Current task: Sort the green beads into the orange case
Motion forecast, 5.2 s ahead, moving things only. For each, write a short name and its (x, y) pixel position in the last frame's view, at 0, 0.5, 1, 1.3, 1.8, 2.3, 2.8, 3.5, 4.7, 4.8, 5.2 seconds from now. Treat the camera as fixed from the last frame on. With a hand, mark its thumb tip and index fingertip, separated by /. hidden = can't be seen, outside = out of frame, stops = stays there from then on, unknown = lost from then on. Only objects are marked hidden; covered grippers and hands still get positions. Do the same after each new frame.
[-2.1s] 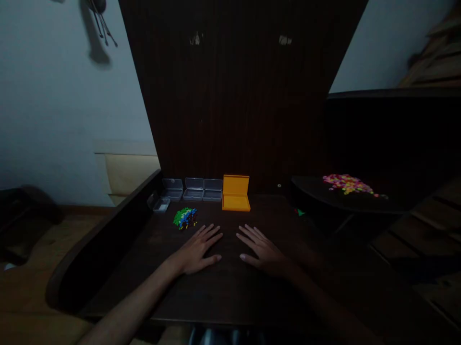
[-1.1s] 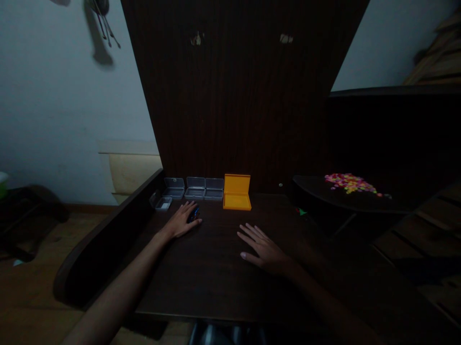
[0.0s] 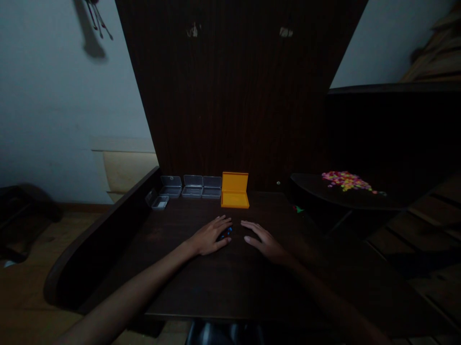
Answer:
left hand: (231, 241)/(235, 224) (240, 249)/(240, 218) (218, 246)/(222, 223) (220, 243)/(219, 232) (215, 229)/(218, 230) (213, 242)/(219, 232) (216, 239)/(221, 234) (212, 229)/(220, 225) (219, 216)/(221, 204) (221, 213)/(221, 200) (223, 212)/(225, 206)
right hand: (245, 238)/(239, 224) (249, 214)/(238, 215) (240, 250)/(236, 219) (237, 254)/(234, 219) (240, 243)/(237, 217) (243, 237)/(237, 224) (242, 238)/(237, 228) (242, 241)/(235, 235) (247, 217)/(247, 204) (247, 217)/(246, 205) (251, 197)/(250, 192)

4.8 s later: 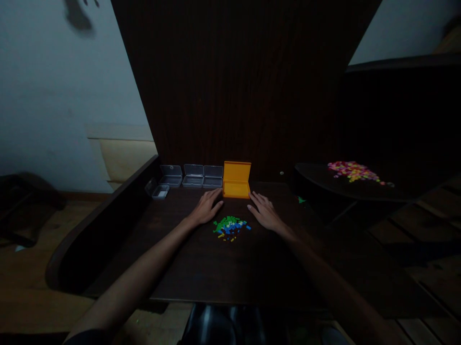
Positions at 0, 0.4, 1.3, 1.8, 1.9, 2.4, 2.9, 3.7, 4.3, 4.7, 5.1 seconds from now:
orange hinged case: (236, 182) (236, 182) (237, 192) stops
left hand: (222, 203)/(222, 190) (224, 202)/(226, 196) (218, 213)/(225, 209) (215, 219)/(225, 210) (215, 219)/(225, 210) (212, 217)/(219, 214) (211, 223)/(219, 223) (214, 223)/(219, 225) (219, 226)/(217, 227) (218, 221)/(217, 225) (215, 219)/(220, 219)
right hand: (248, 207)/(248, 196) (253, 188)/(251, 182) (249, 187)/(246, 189) (248, 189)/(246, 191) (248, 188)/(247, 191) (247, 223)/(243, 222) (245, 226)/(243, 228) (250, 224)/(243, 224) (251, 221)/(245, 220) (251, 222)/(247, 222) (253, 224)/(246, 222)

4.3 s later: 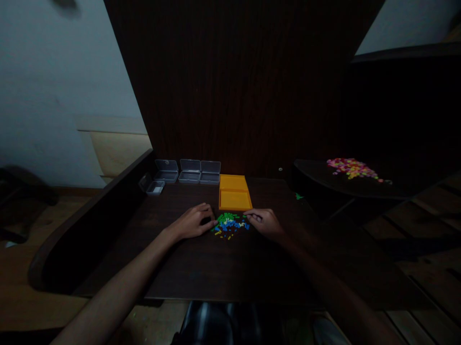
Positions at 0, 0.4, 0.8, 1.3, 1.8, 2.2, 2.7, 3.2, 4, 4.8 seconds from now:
green bead: hidden hidden hidden hidden (247, 218) (246, 206) (241, 200) stops
green bead: hidden hidden hidden hidden hidden hidden hidden (225, 213) (235, 200) (231, 200)
left hand: (216, 222)/(214, 224) (215, 218)/(214, 222) (211, 216)/(217, 216) (211, 216)/(217, 214) (215, 219)/(222, 212) (216, 219)/(218, 218) (215, 216)/(220, 212) (221, 217)/(224, 212) (220, 217)/(222, 215) (218, 219)/(223, 218)
right hand: (249, 217)/(243, 217) (248, 219)/(245, 219) (250, 221)/(243, 218) (248, 222)/(245, 217) (248, 220)/(247, 220) (247, 206)/(245, 207) (244, 201)/(241, 200) (228, 217)/(224, 213) (237, 201)/(234, 201) (238, 204)/(235, 205)

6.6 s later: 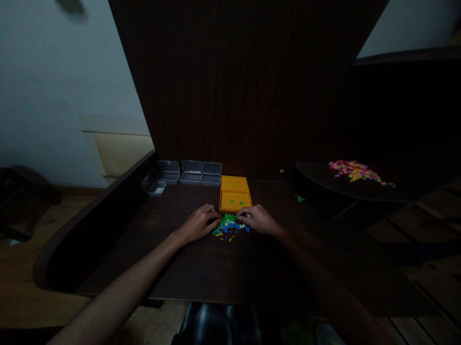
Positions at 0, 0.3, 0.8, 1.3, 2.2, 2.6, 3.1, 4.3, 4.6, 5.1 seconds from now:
green bead: hidden hidden hidden hidden (240, 220) (242, 200) (238, 197) stops
green bead: hidden hidden hidden hidden hidden hidden hidden (225, 216) (230, 212) (243, 200)
right hand: (240, 218)/(237, 218) (241, 218)/(238, 219) (242, 219)/(238, 218) (242, 219)/(239, 218) (241, 224)/(240, 220) (245, 203)/(244, 202) (239, 200)/(239, 199) (227, 218)/(226, 217) (231, 215)/(230, 215) (249, 202)/(248, 202)

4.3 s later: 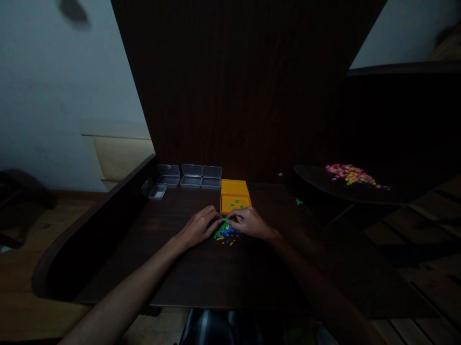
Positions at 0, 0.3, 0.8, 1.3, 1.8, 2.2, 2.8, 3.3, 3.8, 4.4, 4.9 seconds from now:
green bead: (225, 219) (231, 215) (244, 203) stops
left hand: (221, 222)/(222, 222) (220, 220)/(225, 216) (218, 222)/(222, 223) (216, 225)/(220, 226) (217, 225)/(219, 226) (216, 222)/(216, 224) (211, 226)/(215, 225) (213, 221)/(216, 223) (209, 221)/(215, 224) (217, 224)/(220, 222) (216, 224)/(220, 222)
right hand: (228, 221)/(226, 220) (232, 218)/(230, 218) (249, 205)/(247, 205) (237, 215)/(234, 215) (238, 221)/(234, 219) (238, 223)/(233, 220) (238, 224)/(235, 223) (241, 223)/(237, 223) (242, 221)/(237, 221) stops

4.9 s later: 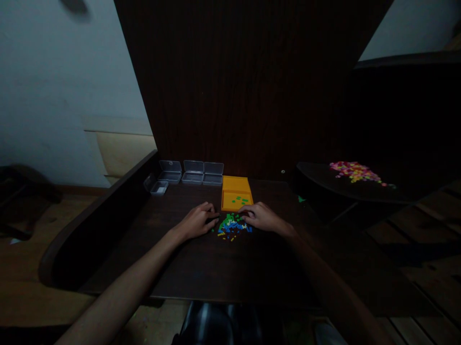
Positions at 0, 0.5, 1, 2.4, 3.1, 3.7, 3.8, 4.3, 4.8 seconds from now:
left hand: (217, 220)/(220, 218) (217, 221)/(225, 216) (211, 223)/(218, 214) (209, 214)/(210, 218) (210, 215)/(214, 216) (213, 215)/(215, 218) (213, 215)/(214, 218) (211, 214)/(214, 216) (210, 215)/(212, 215)

